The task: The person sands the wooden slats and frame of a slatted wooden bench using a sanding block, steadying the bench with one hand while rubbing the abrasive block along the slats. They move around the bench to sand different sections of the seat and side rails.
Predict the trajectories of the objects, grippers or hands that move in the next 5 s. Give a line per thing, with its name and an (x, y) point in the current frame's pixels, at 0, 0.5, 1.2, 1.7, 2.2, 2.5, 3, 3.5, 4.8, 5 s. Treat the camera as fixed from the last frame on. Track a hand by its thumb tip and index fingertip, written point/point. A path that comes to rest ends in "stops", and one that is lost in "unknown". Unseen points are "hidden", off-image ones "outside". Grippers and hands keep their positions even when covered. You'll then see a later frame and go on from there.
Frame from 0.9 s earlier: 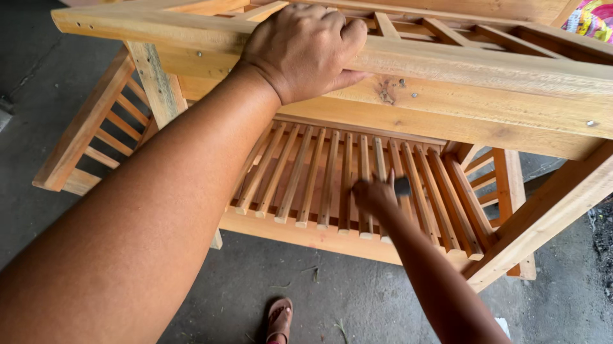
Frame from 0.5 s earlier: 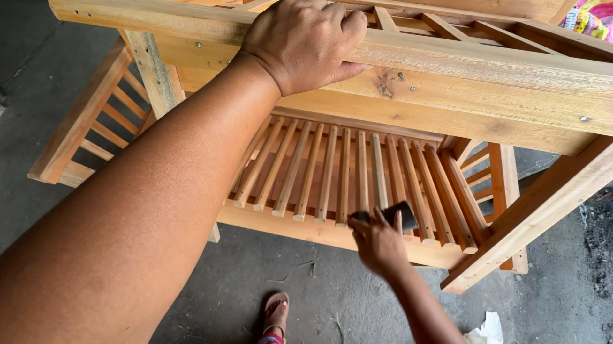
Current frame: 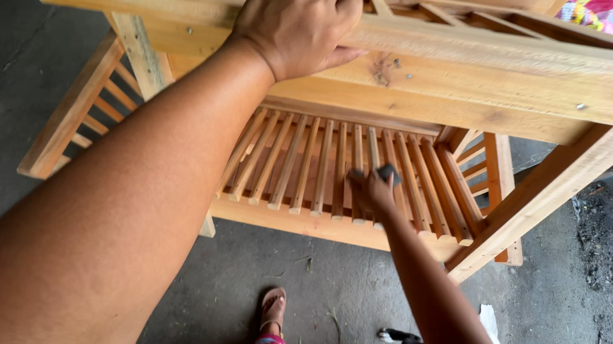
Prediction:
dark sanding block: (382, 175) (389, 198) (384, 182) (385, 196) (386, 208) (381, 171) (382, 171) (382, 160) (383, 166) (385, 205)
right hand: (351, 185)/(347, 179) (348, 209)/(347, 206) (353, 190)/(349, 185) (355, 208)/(350, 195) (356, 216)/(353, 203) (356, 180)/(351, 171) (356, 184)/(350, 174) (353, 170)/(346, 161) (349, 177)/(345, 170) (354, 217)/(348, 202)

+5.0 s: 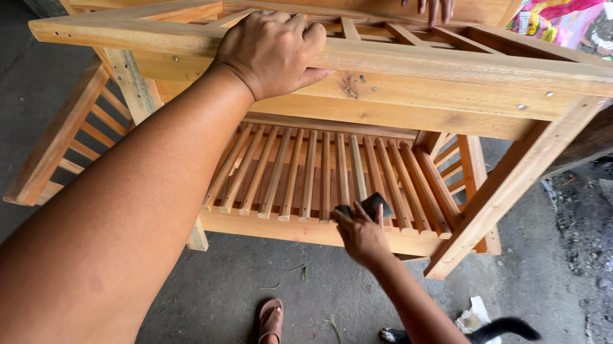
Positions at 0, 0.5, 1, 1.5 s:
left hand: (324, 72)/(309, 33) (400, 87)/(389, 44) (414, 79)/(399, 45) (414, 80)/(400, 45)
right hand: (341, 221)/(335, 207) (341, 222)/(336, 209) (340, 214)/(338, 206) (339, 223)/(339, 219)

